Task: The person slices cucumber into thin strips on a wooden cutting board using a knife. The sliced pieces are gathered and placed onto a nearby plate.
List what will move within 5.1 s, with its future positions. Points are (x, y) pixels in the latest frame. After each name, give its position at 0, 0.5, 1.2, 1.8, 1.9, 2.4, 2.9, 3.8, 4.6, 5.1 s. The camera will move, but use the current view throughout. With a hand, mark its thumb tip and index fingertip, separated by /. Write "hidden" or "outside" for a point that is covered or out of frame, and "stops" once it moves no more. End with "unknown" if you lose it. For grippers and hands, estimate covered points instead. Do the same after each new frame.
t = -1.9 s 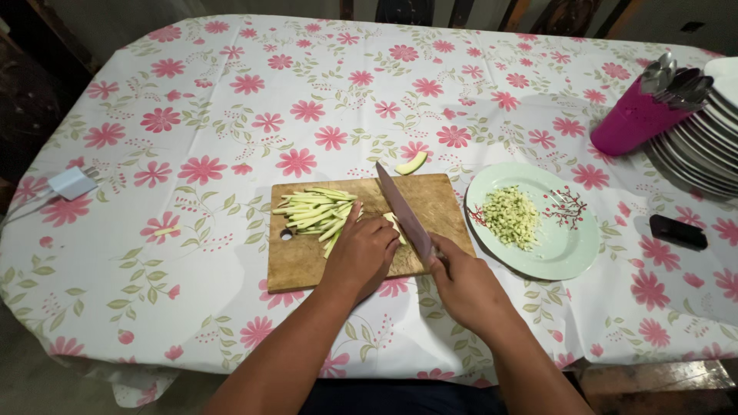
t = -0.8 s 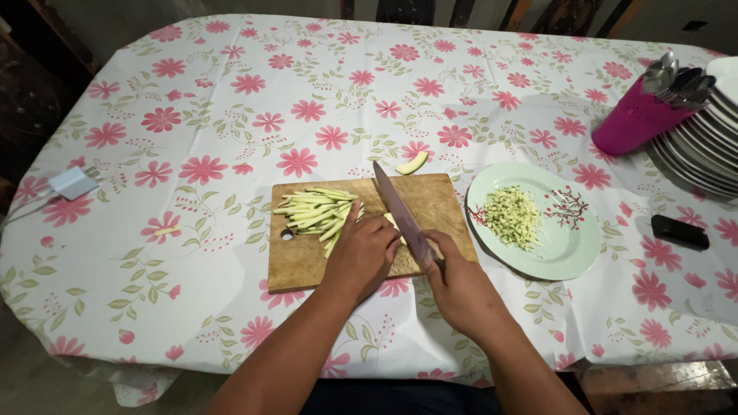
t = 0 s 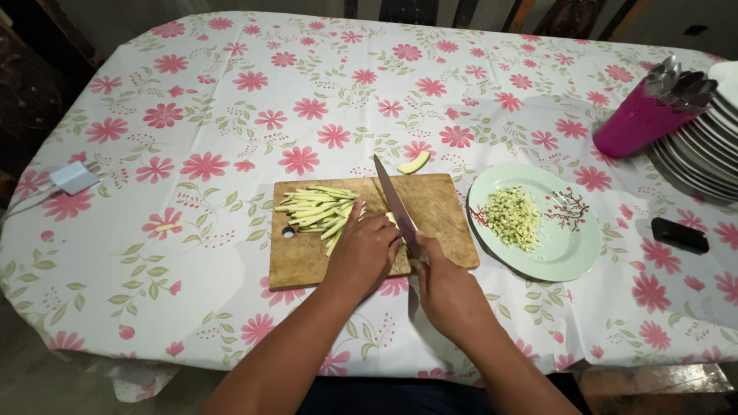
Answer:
large kitchen knife: (402, 219) (395, 204) (402, 189) (409, 222) (408, 224) (409, 230) (399, 217) (413, 223) (410, 232) (409, 231)
right hand: (418, 266)/(422, 240) (411, 244)/(411, 219) (416, 213)/(418, 193) (431, 263)/(434, 239) (431, 265)/(432, 239) (430, 273)/(433, 248) (416, 255)/(416, 230) (437, 264)/(438, 237) (432, 271)/(432, 246) (430, 274)/(433, 248)

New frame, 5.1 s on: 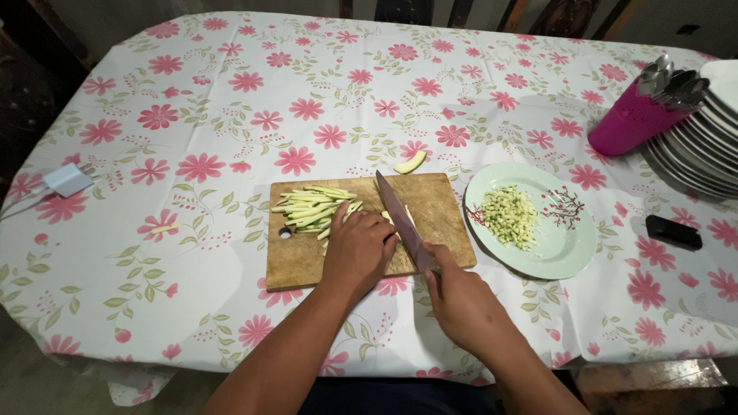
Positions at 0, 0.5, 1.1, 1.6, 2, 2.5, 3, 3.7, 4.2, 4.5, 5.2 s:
large kitchen knife: (407, 232) (402, 225) (392, 205) (398, 214) (406, 225) (409, 224) (405, 229) (392, 211) (387, 199) (397, 219) (410, 223)
right hand: (427, 275)/(431, 249) (420, 270)/(424, 241) (408, 238)/(408, 221) (417, 248)/(417, 225) (429, 264)/(431, 241) (431, 264)/(432, 240) (425, 272)/(427, 245) (412, 249)/(409, 227) (401, 229)/(400, 213) (414, 259)/(416, 234) (430, 264)/(433, 239)

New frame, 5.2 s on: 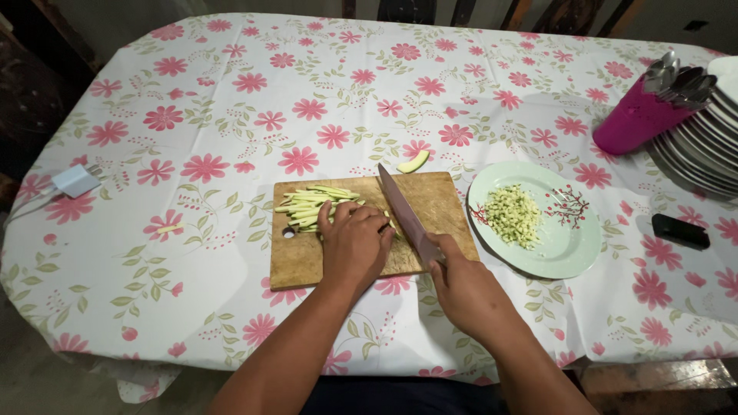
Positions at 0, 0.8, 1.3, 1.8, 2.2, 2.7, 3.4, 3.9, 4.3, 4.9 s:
large kitchen knife: (411, 222) (402, 226) (389, 201) (402, 227) (417, 212) (401, 232) (448, 213) (411, 235) (407, 228) (379, 219)
pale cucumber slab: (390, 222) (388, 223) (388, 220) (393, 222) (408, 221) (408, 221) (408, 221) (396, 225) (395, 216) (360, 205)
left hand: (393, 231)/(388, 225) (389, 232)/(387, 223) (387, 229)/(387, 223) (382, 230)/(385, 224) (386, 226)/(386, 220) (397, 256)/(409, 223) (384, 228)/(378, 225) (390, 232)/(381, 228) (390, 220)/(385, 213) (358, 211)/(351, 197)
right hand: (431, 263)/(434, 238) (417, 265)/(420, 246) (403, 239)/(406, 219) (424, 264)/(424, 238) (438, 254)/(454, 233) (427, 271)/(441, 244) (470, 240)/(477, 241) (432, 260)/(438, 260) (428, 255)/(425, 264) (404, 248)/(401, 252)

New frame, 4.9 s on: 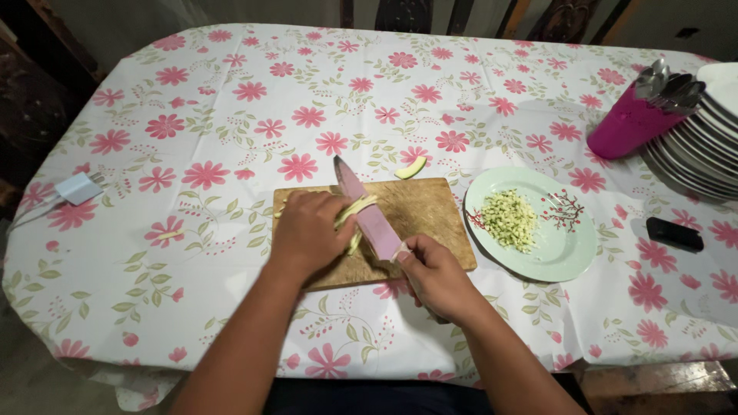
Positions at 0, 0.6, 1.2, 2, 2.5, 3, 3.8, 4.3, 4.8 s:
large kitchen knife: (375, 225) (440, 189) (463, 188) (462, 189) (461, 184) (444, 193) (411, 221) (406, 213) (399, 198)
curved cucumber slice: (412, 168) (412, 168) (412, 168) (421, 157) (412, 227) (411, 225) (407, 238) stops
left hand: (353, 217)/(347, 204) (340, 213)/(332, 213) (383, 190)/(375, 189) (410, 163)/(408, 152) (404, 228)/(400, 207) (416, 257)/(418, 239) (408, 267)/(406, 249) (410, 266)/(408, 249) (410, 277)/(407, 247)
right hand: (400, 253)/(397, 257) (452, 225)/(449, 222) (462, 232)/(469, 208) (463, 235)/(470, 212) (463, 232)/(470, 210) (456, 243)/(464, 219) (424, 270)/(431, 240) (420, 260)/(422, 238) (413, 220)/(415, 210)

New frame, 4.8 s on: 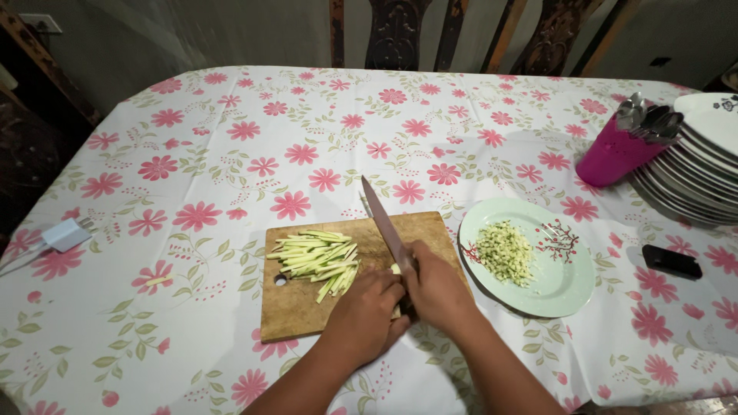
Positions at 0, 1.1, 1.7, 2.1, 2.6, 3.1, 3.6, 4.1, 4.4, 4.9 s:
large kitchen knife: (392, 240) (414, 248) (432, 243) (419, 238) (410, 242) (402, 253) (402, 256) (400, 264) (391, 256) (407, 268)
curved cucumber slice: (398, 284) (385, 241) (403, 244) (406, 253) (412, 256) (420, 253) stops
small cucumber offcut: (397, 311) hidden (403, 268) (401, 269) (400, 269) (398, 270) (397, 271) (397, 276) hidden hidden
left hand: (406, 322)/(402, 291) (405, 275)/(397, 269) (383, 258)/(390, 251) (404, 282)/(408, 274) (400, 286)/(395, 279) (391, 284)/(391, 280) (396, 284)/(393, 279) (390, 282)/(396, 275) (397, 288)/(396, 278) (397, 283)/(394, 277)
right hand: (407, 263)/(409, 251) (426, 284)/(430, 259) (443, 278)/(448, 256) (436, 279)/(437, 256) (428, 278)/(429, 253) (423, 289)/(422, 264) (424, 297)/(423, 270) (425, 303)/(422, 278) (413, 294)/(411, 273) (433, 304)/(430, 280)

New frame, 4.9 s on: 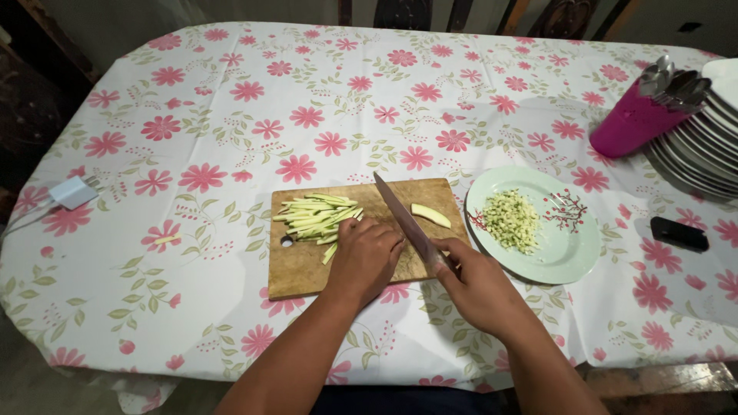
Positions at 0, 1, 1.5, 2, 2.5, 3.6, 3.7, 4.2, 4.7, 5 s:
large kitchen knife: (413, 233) (399, 222) (402, 217) (406, 228) (402, 221) (410, 203) (407, 202) (406, 211) (418, 222) (389, 239)
small cucumber offcut: hidden (405, 247) (403, 244) (401, 241) hidden (396, 238) (396, 238) (396, 238) (396, 238) (379, 244)
left hand: (402, 247)/(399, 242) (399, 244)/(398, 240) (404, 249)/(400, 243) (403, 247)/(400, 244) (403, 249)/(400, 244) (383, 211)/(366, 181) (393, 221)/(381, 195) (378, 220)/(386, 217) (370, 232)/(379, 217) (372, 255)/(373, 218)
right hand: (438, 268)/(435, 245) (422, 257)/(419, 237) (421, 252)/(422, 235) (426, 262)/(426, 241) (422, 258)/(424, 240) (432, 248)/(436, 219) (427, 250)/(433, 221) (429, 254)/(437, 222) (437, 259)/(439, 234) (408, 280)/(404, 251)

